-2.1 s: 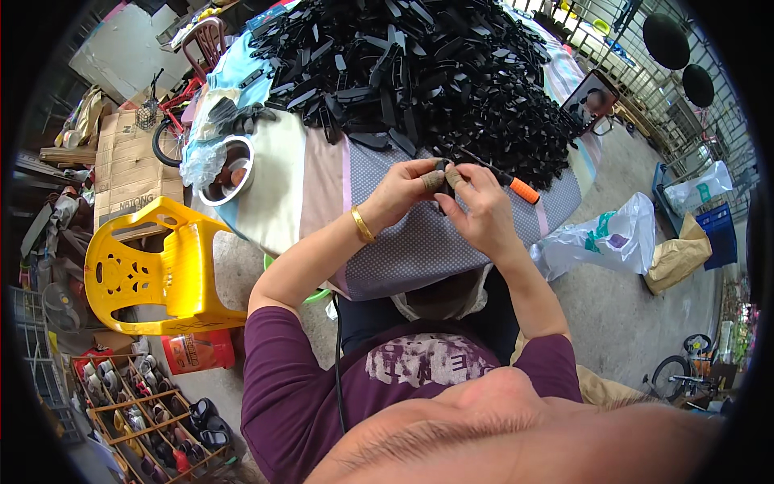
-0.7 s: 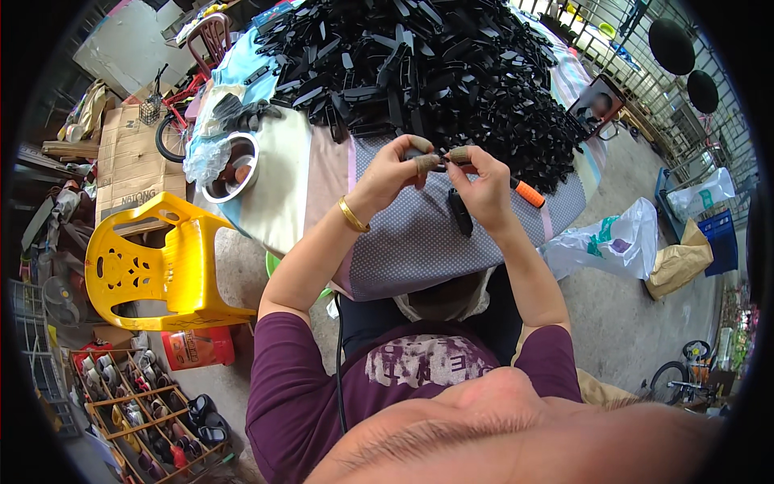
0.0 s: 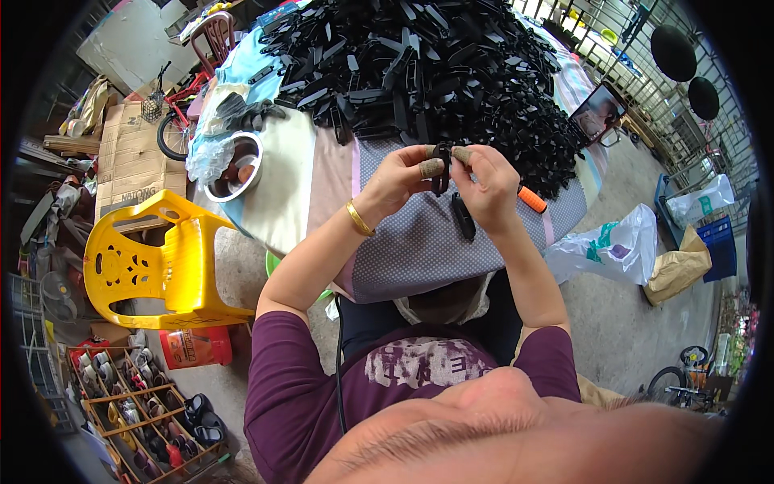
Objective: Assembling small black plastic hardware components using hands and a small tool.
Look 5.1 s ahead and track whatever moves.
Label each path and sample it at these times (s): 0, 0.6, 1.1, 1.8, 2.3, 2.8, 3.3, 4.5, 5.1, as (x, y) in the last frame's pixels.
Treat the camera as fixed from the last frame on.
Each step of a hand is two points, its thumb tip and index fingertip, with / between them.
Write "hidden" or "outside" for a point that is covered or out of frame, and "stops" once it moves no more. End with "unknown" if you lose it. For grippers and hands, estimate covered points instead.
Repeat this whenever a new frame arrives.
long black plastic housing: (441, 169) (437, 174) (476, 177) (479, 216) stops
long black plastic housing: hidden hidden hidden (385, 133) (425, 149) (440, 166) (441, 168) (492, 221) (492, 221)
left hand: (435, 164)/(443, 156) (437, 165)/(444, 156) (438, 159)/(446, 152) (374, 143)/(374, 128) (415, 150)/(425, 144) (434, 167)/(445, 147) (437, 169)/(448, 149) (410, 150)/(413, 137) (416, 141)/(418, 140)
right hand: (457, 161)/(459, 153) (451, 173)/(450, 157) (476, 194)/(482, 164) (473, 182)/(469, 173) (460, 163)/(454, 154) (454, 151)/(454, 143) (452, 168)/(450, 150) (496, 197)/(493, 185) (442, 175)/(446, 166)

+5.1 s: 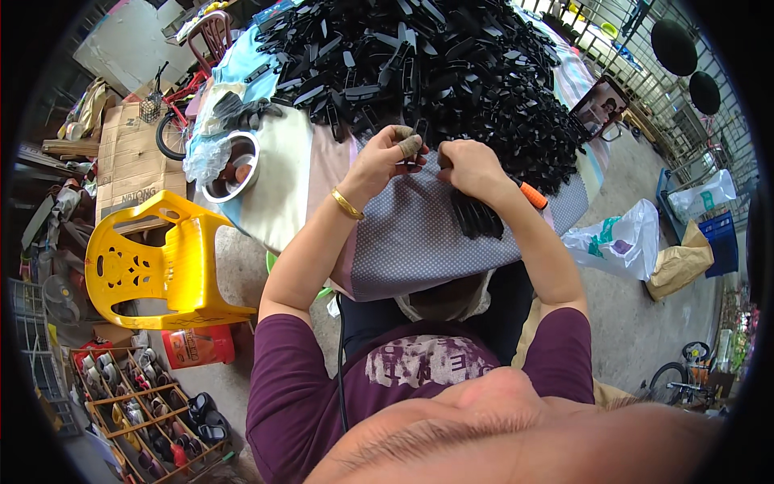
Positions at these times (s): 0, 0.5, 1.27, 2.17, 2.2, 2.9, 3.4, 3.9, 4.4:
long black plastic housing: (417, 140) (430, 157) (425, 159) (503, 217) stops
small black plastic clip: (441, 171) (442, 136) hidden hidden hidden hidden hidden hidden hidden
left hand: (414, 137)/(416, 136) (434, 158)/(441, 142) (431, 159)/(438, 146) (470, 210)/(474, 188) (471, 211)/(474, 190) (429, 152)/(427, 124) (403, 145)/(402, 127) (436, 149)/(451, 144) (432, 136)/(456, 137)
right hand: (441, 172)/(445, 163) (449, 145)/(451, 139) (437, 166)/(437, 145) (499, 215)/(503, 201) (498, 216)/(502, 202) (518, 167)/(524, 158) (530, 159)/(527, 149) (482, 156)/(481, 144) (468, 159)/(469, 149)

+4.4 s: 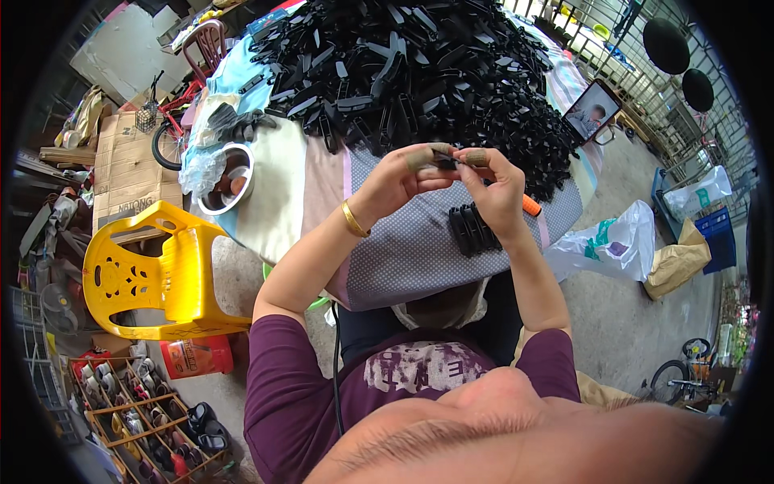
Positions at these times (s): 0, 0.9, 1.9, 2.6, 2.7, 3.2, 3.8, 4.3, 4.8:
long black plastic housing: (440, 160) (444, 184) (502, 225) stops
long black plastic housing: hidden hidden hidden (416, 152) (424, 156) (434, 171) (443, 174) (442, 177) (476, 194)
left hand: (424, 146)/(448, 147) (445, 175)/(454, 169) (390, 132)/(378, 108) (418, 150)/(421, 135) (423, 149)/(429, 141) (433, 160)/(441, 146) (436, 166)/(448, 160) (439, 171)/(451, 154) (453, 179)/(462, 162)
right hand: (460, 168)/(461, 158) (456, 184)/(455, 167) (502, 224)/(507, 213) (526, 165)/(530, 161) (526, 159)/(529, 155) (462, 157)/(457, 145) (460, 160)/(462, 152) (456, 170)/(457, 155) (474, 202)/(478, 172)

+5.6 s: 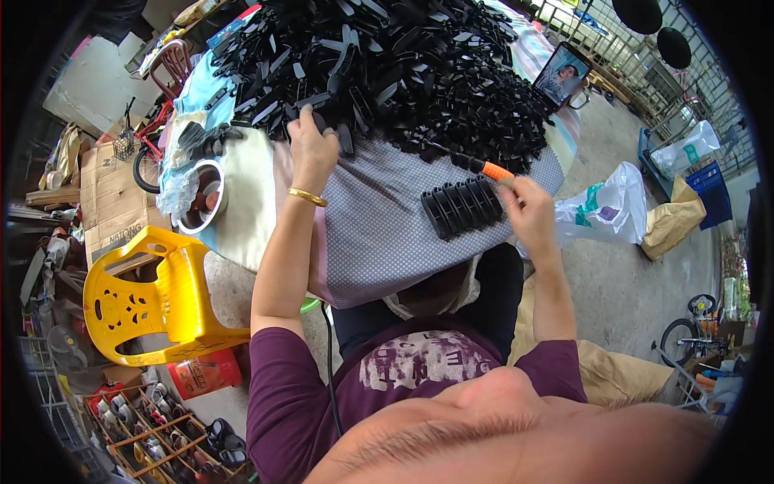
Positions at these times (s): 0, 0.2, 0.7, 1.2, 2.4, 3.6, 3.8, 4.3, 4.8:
long black plastic housing: (317, 120) (334, 113) (376, 148) (391, 156) (408, 157) (408, 167) (408, 156) (513, 192) (502, 198)
left hand: (330, 134)/(310, 109) (340, 120)/(332, 100) (375, 134)/(388, 122) (385, 140)/(401, 131) (401, 151)/(406, 135) (403, 159)/(411, 142) (401, 153)/(411, 139) (416, 174)/(415, 165) (414, 176)/(414, 165)
right hand: (504, 190)/(504, 181) (521, 160)/(521, 149) (516, 144)/(520, 143) (461, 108)/(461, 99) (423, 135)/(420, 128) (414, 167)/(411, 147) (413, 169)/(412, 145) (512, 202)/(518, 184) (508, 191)/(507, 180)

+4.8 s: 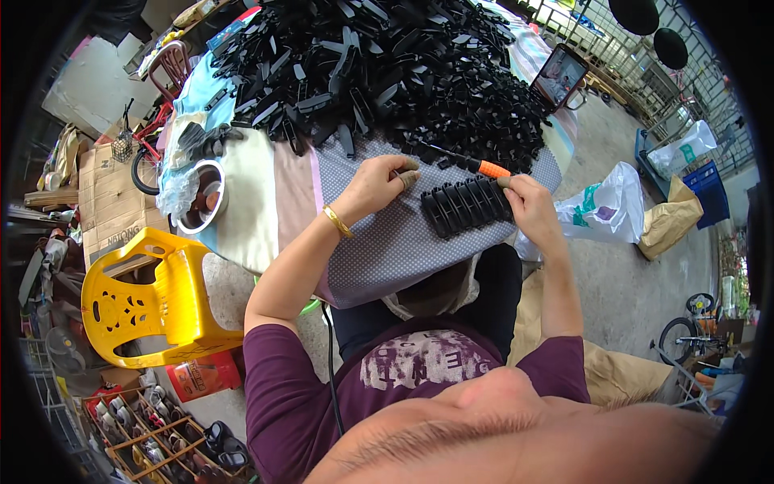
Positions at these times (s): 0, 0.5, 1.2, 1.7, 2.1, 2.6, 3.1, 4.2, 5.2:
long black plastic housing: hidden hidden hidden (341, 110) (371, 146) (404, 155) (404, 138) (410, 165) (510, 195)
orange-handled screwdriver: (480, 167) (468, 157) (455, 159) stops
left hand: (414, 177)/(413, 166) (415, 180)/(413, 168) (387, 117)/(376, 105) (347, 100)/(350, 96) (377, 132)/(381, 119) (398, 142)/(416, 131) (397, 143)/(408, 123) (417, 161)/(427, 152) (367, 140)/(368, 126)
right hand: (506, 191)/(505, 180) (500, 162)/(498, 148) (504, 172)/(510, 161) (510, 168)/(514, 163) (511, 146)/(509, 138) (428, 133)/(427, 128) (432, 140)/(428, 134) (416, 179)/(421, 149) (518, 175)/(517, 163)

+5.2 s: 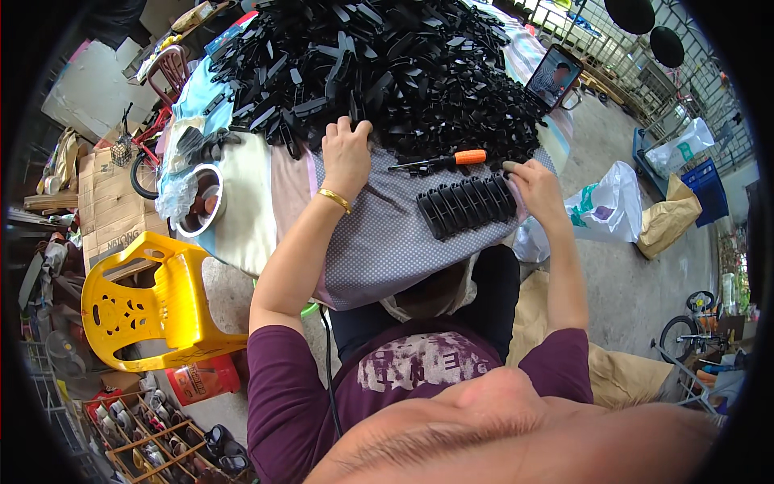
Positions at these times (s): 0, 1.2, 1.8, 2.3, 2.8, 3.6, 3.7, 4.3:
long black plastic housing: hidden hidden (354, 125) (384, 134) (396, 146) (414, 166) (412, 166) (474, 174)
left hand: (364, 143)/(365, 129) (348, 135)/(346, 125) (360, 132)/(355, 111) (382, 138)/(388, 120) (388, 148)/(403, 134) (412, 157)/(421, 143) (410, 157)/(420, 145) (413, 164)/(417, 143)
right hand: (514, 176)/(513, 165) (557, 457)/(543, 471) (581, 455)/(562, 463) (572, 446)/(546, 455) (455, 172)/(457, 158) (425, 154)/(428, 150) (425, 157)/(425, 149) (474, 181)/(475, 154)

